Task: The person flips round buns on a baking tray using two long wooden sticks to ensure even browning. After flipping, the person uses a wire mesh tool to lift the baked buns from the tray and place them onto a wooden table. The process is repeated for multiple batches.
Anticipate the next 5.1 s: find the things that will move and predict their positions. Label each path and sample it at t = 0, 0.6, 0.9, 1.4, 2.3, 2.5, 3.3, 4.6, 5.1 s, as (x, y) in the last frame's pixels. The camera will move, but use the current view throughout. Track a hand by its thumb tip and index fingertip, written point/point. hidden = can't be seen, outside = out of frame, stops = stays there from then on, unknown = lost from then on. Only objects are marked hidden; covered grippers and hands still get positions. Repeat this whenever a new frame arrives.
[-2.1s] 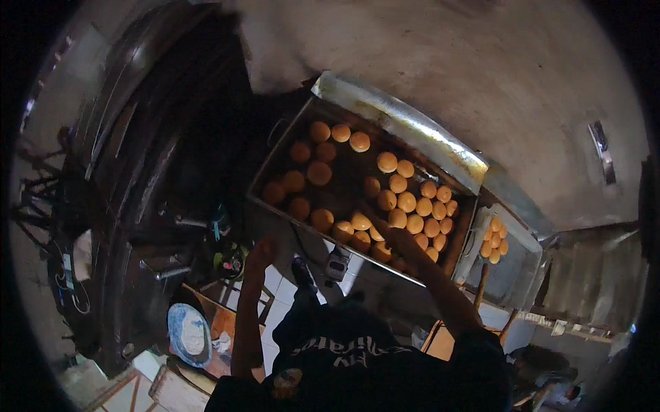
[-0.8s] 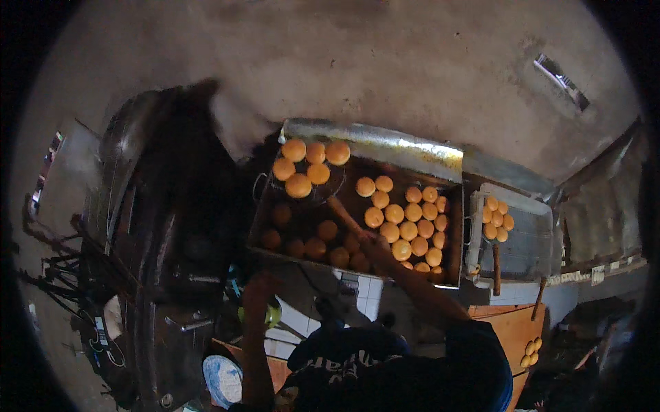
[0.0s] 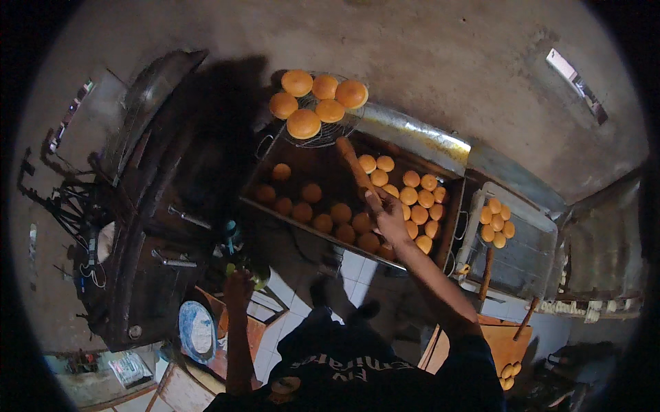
wire skimmer with wooden handle: (343, 145) (344, 163) (325, 167) (420, 215) (524, 259) (521, 264) (512, 266) stops
wire skimmer with wooden handle: (535, 301) (535, 301) (535, 301) (535, 301) (549, 310) (559, 313) (393, 170) (383, 193) (360, 210)
batch of six golden buns: (315, 101) (323, 124) (307, 121) (424, 169) (536, 236) (532, 239) (526, 243) stops
left hand: (240, 272)/(243, 268) (250, 264)/(253, 261) (255, 269)/(258, 269) (405, 258)/(406, 256) (517, 277)/(512, 276) (516, 280)/(511, 283) (332, 281)/(336, 274) (266, 291)/(268, 291) (265, 303)/(268, 303)
right hand: (368, 195)/(363, 195) (354, 214)/(352, 213) (334, 220)/(334, 218) (424, 267)/(414, 263) (521, 327)/(518, 329) (529, 336)/(526, 336) (434, 211)/(441, 203) (414, 211)/(404, 199) (388, 229)/(384, 220)

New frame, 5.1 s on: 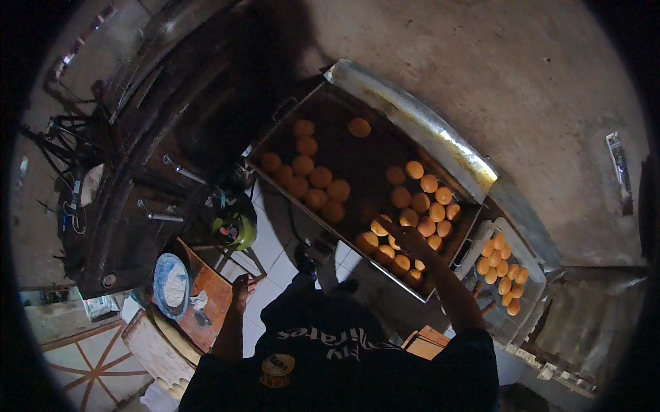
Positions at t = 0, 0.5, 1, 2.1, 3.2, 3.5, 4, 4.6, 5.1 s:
wire skimmer with wooden handle: (368, 209) (347, 193) (337, 179) (399, 180) (353, 201) (419, 262) outside outside outside
wire skimmer with wooden handle: (479, 284) (479, 284) (479, 284) (479, 284) (479, 284) (479, 284) (479, 284) (479, 284) (475, 262)
batch of six golden buns: (312, 177) (300, 165) (298, 155) (355, 102) (342, 145) (413, 163) (433, 376) (436, 403) (435, 402)
batch of seven golden buns: (494, 259) (494, 259) (494, 259) (494, 259) (494, 259) (494, 259) (494, 259) (494, 259) (493, 242)
left hand: (245, 274)/(248, 274) (240, 284)/(243, 283) (231, 283)/(234, 282) (241, 275)/(242, 269) (256, 267)/(257, 266) (296, 260)/(299, 259) (332, 310)/(333, 309) (460, 306)/(463, 293) (463, 276)/(458, 273)
right hand: (391, 238)/(390, 227) (376, 207)/(375, 212) (368, 197)/(364, 198) (402, 225)/(391, 227) (335, 225)/(330, 223) (379, 279)/(367, 277) (365, 409)/(358, 405) outside outside

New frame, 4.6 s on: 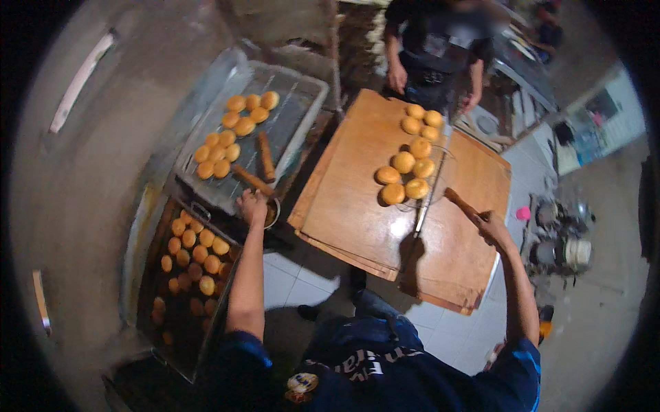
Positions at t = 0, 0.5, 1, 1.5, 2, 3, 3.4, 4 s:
wire skimmer with wooden handle: (450, 194) (480, 194) (456, 236) (478, 263) (478, 272) (397, 220) (185, 253) (197, 256)
wire skimmer with wooden handle: (237, 170) (229, 172) (213, 178) (275, 199) (327, 176) (249, 277) (179, 356) (163, 370)
batch of seven golden buns: (217, 154) (211, 155) (194, 155) (275, 152) (356, 151) (366, 160) (366, 160) hidden
left hand: (258, 191)/(246, 190) (249, 178)/(249, 182) (233, 191)/(235, 196) (280, 236)/(274, 238) (305, 202)/(294, 192) (257, 315)/(250, 315) (207, 369)/(203, 371) (192, 381)/(174, 371)
right hand: (473, 216)/(477, 224) (497, 226)/(503, 231) (466, 274)/(463, 281) (470, 303)/(465, 309) (471, 312)/(466, 314) (418, 277)/(414, 272) (227, 254)/(227, 242) (230, 248)/(229, 238)

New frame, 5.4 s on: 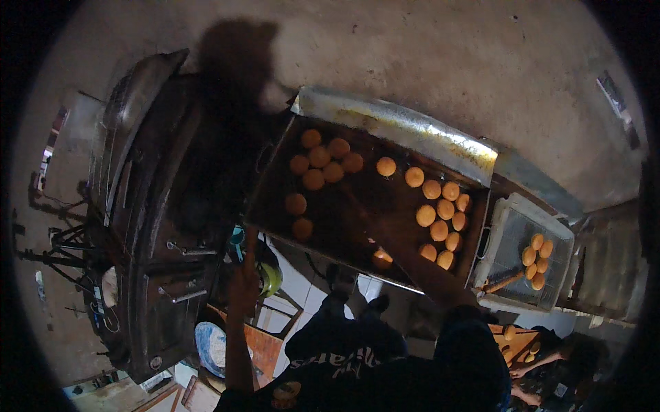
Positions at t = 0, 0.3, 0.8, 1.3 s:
wire skimmer with wooden handle: (343, 186) (338, 182) (358, 187) (393, 195)
wire skimmer with wooden handle: (252, 229) (252, 231) (234, 237) (269, 247)
batch of seven golden buns: (322, 160) (314, 158) (326, 147) (367, 157)
left hand: (256, 275)/(249, 271) (257, 275)/(251, 265) (246, 287)/(239, 280) (278, 292)/(272, 283)
right hand: (365, 220)/(365, 217) (360, 218)/(358, 220) (387, 231)/(384, 237) (417, 240)/(413, 248)

